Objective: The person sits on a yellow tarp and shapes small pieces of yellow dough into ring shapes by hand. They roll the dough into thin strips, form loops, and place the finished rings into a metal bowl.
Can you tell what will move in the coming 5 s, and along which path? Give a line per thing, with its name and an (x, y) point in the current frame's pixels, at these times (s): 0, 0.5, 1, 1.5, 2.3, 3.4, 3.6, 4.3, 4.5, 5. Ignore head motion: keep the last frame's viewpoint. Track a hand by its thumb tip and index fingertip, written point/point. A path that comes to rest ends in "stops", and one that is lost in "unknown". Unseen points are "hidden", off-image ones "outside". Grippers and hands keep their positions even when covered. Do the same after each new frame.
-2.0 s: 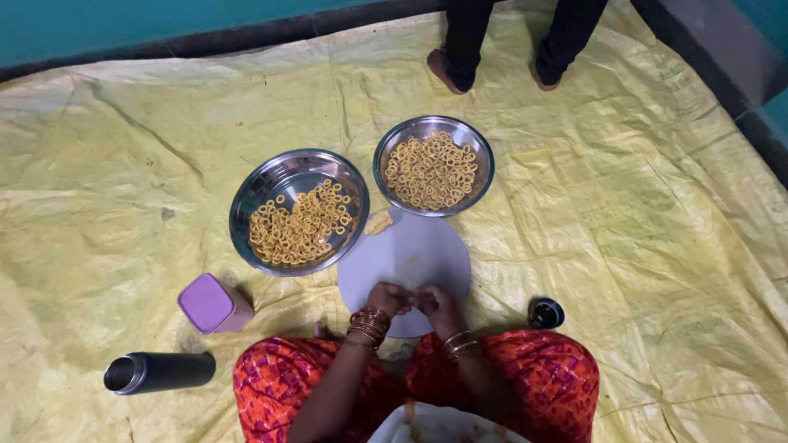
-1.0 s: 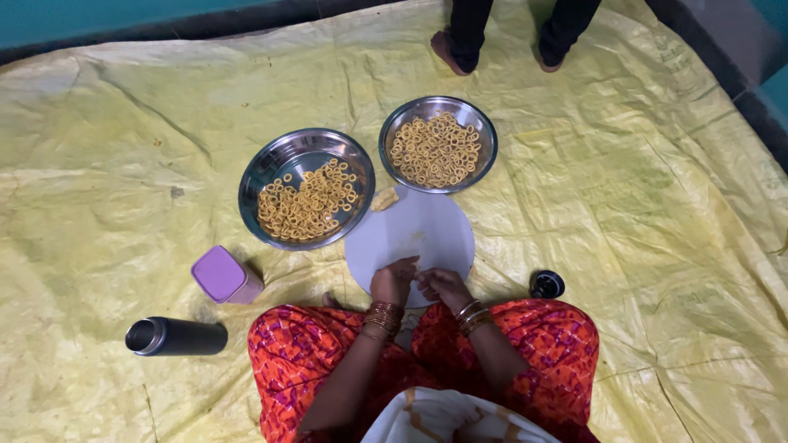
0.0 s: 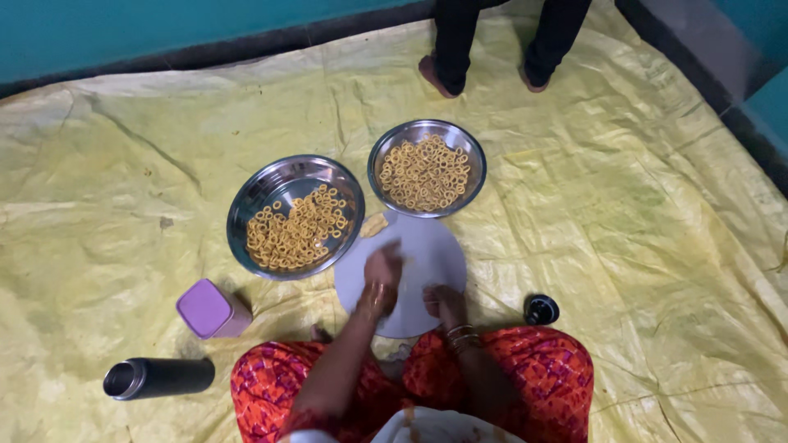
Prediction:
small yellow dough strip: (427, 292) (427, 288) (406, 303) (409, 302) (413, 299) (410, 297) (414, 291) (404, 280) (405, 202) hidden
left hand: (400, 256)/(399, 240) (415, 233)/(415, 228) (395, 302)/(398, 298) (397, 306)/(403, 296) (404, 303)/(409, 289) (405, 296)/(419, 288) (405, 296)/(416, 280) (405, 284)/(407, 275) (415, 211)/(412, 204) (379, 287)/(375, 259)
right hand: (433, 283)/(429, 291) (427, 286)/(428, 285) (411, 307)/(409, 303) (417, 299)/(414, 301) (426, 294)/(422, 295) (429, 289)/(421, 296) (430, 286)/(419, 299) (441, 278)/(432, 291) (435, 282)/(429, 291) (427, 288)/(423, 296)

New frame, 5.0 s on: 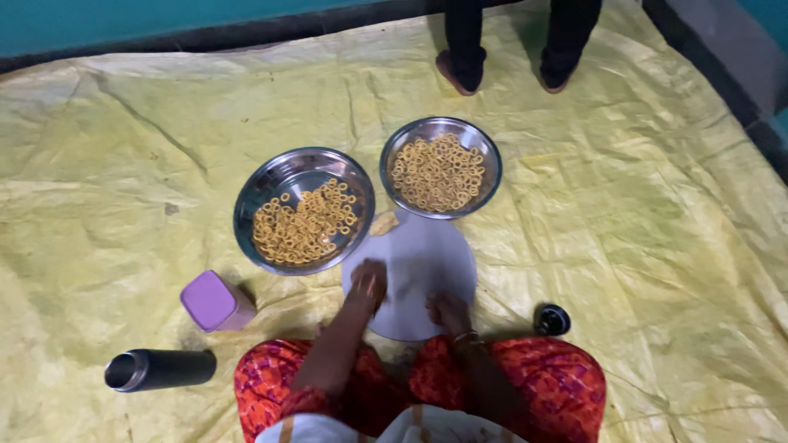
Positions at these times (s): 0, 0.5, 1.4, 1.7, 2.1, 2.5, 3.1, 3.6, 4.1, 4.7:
yellow dough lump: (383, 224) (383, 224) (404, 280) (401, 267) (395, 256) (403, 287) (407, 295) (421, 300) (393, 314) hidden
left hand: (385, 290)/(381, 261) (378, 287)/(379, 268) (378, 291)/(377, 270) (378, 290)/(376, 268) (375, 291)/(375, 266) (378, 293)/(379, 265) (377, 298)/(372, 276) (400, 308)/(393, 304) (378, 284)/(403, 289) (465, 281)/(465, 283)
right hand: (434, 294)/(429, 301) (409, 238)/(413, 247) (394, 283)/(408, 265) (392, 264)/(398, 259) (386, 254)/(397, 257) (391, 298)/(393, 277) (407, 298)/(406, 284) (423, 293)/(423, 290) (406, 327)/(398, 312) (474, 278)/(454, 265)

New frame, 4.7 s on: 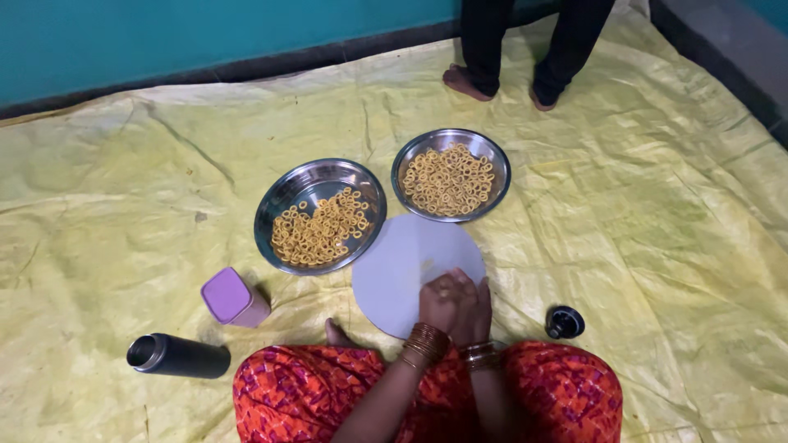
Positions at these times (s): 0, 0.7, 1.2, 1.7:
left hand: (457, 285)/(457, 287) (487, 262)/(475, 227) (461, 279)/(445, 255) (445, 294)/(444, 271)
right hand: (468, 282)/(450, 270) (488, 278)/(451, 266) (484, 279)/(446, 271) (477, 279)/(431, 275)

